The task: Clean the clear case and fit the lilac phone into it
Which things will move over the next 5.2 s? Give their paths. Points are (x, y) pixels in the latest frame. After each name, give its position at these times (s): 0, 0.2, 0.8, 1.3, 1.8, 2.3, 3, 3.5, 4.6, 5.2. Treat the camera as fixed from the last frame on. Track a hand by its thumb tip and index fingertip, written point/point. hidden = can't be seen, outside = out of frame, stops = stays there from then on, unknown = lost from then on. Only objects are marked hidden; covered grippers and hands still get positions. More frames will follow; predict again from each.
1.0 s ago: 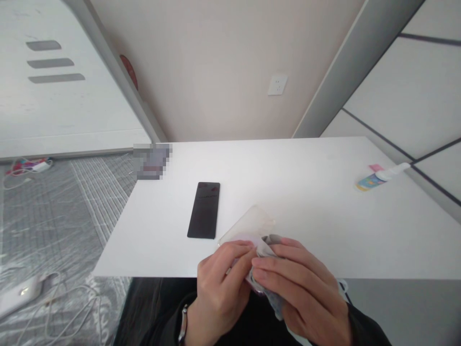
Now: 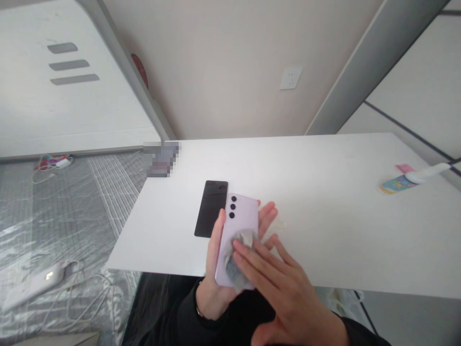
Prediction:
lilac smartphone: (238, 240) (248, 259) (252, 261) (246, 260) (240, 245) (252, 237) (256, 252) (247, 242) (264, 252) (259, 244)
gray cleaning cloth: (239, 258) (252, 239) (256, 231) (258, 251) (234, 279) (294, 282) (262, 219) (248, 277) (257, 239) (262, 220)
left hand: (228, 209)/(265, 207) (237, 215)/(280, 217) (242, 217)/(283, 223) (233, 215)/(280, 218) (221, 217)/(254, 204) (235, 215)/(236, 202) (238, 220)/(258, 218) (236, 215)/(272, 241) (246, 216)/(271, 214) (236, 212)/(260, 205)
right hand: outside/(237, 241) (242, 336)/(232, 253) (253, 333)/(243, 244) (252, 339)/(236, 261) (243, 320)/(228, 285) (263, 259)/(261, 248) (249, 311)/(247, 229) outside/(237, 271) outside/(250, 229) (242, 306)/(250, 211)

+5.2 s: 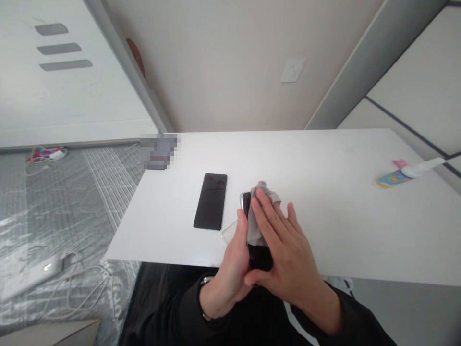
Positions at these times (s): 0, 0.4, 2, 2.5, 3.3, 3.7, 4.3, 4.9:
lilac smartphone: (258, 235) (222, 212) hidden (267, 282) (252, 292) (260, 292) (257, 239) (250, 233)
gray cleaning cloth: (262, 211) (251, 239) (269, 242) (303, 265) (329, 195) stops
left hand: (236, 204)/(260, 198) (194, 201)/(219, 185) unknown
right hand: (242, 293)/(251, 203) outside/(249, 239) (280, 270)/(247, 254) (301, 263)/(287, 251) (280, 326)/(261, 227) (291, 314)/(259, 247) (275, 251)/(262, 212) (267, 236)/(259, 202)

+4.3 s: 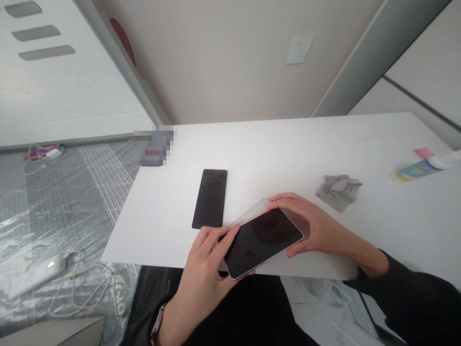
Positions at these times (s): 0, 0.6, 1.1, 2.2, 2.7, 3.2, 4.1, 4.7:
lilac smartphone: (259, 241) (252, 234) (253, 235) (257, 228) (259, 230) (264, 230) (278, 266) (243, 215)
clear phone case: (251, 218) (251, 218) (251, 218) (257, 229) (259, 230) (264, 230) (278, 266) (244, 215)
left hand: (248, 265)/(242, 225) (239, 251)/(238, 224) (238, 254)/(252, 235) (239, 255)/(258, 230) (243, 266)/(253, 238) (237, 295)/(239, 299) (263, 282)/(256, 324) (222, 244)/(225, 221)
right hand: (280, 255)/(265, 210) (271, 238)/(262, 199) (276, 229)/(261, 196) (284, 211)/(272, 208) (284, 206)/(273, 200) (265, 278)/(251, 267) (286, 315)/(279, 326) (256, 243)/(275, 266)

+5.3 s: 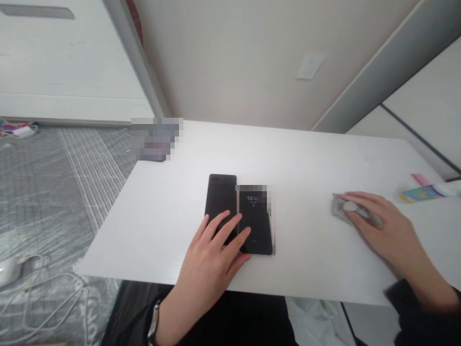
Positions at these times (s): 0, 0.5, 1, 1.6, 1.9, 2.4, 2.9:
gray cleaning cloth: (351, 210) (261, 210) (247, 237) (247, 234) (257, 215) (304, 228) (303, 279)
left hand: (244, 250)/(248, 229) (263, 295)/(264, 253) (262, 299)/(261, 256) (255, 297)/(262, 254) (250, 291)/(259, 254) (252, 289)/(266, 254) (299, 255)/(296, 269)
right hand: (347, 208)/(342, 200) (270, 212)/(255, 207) (257, 234)/(237, 215) (256, 234)/(237, 210) (260, 234)/(246, 208) (313, 233)/(288, 225) (353, 270)/(330, 277)

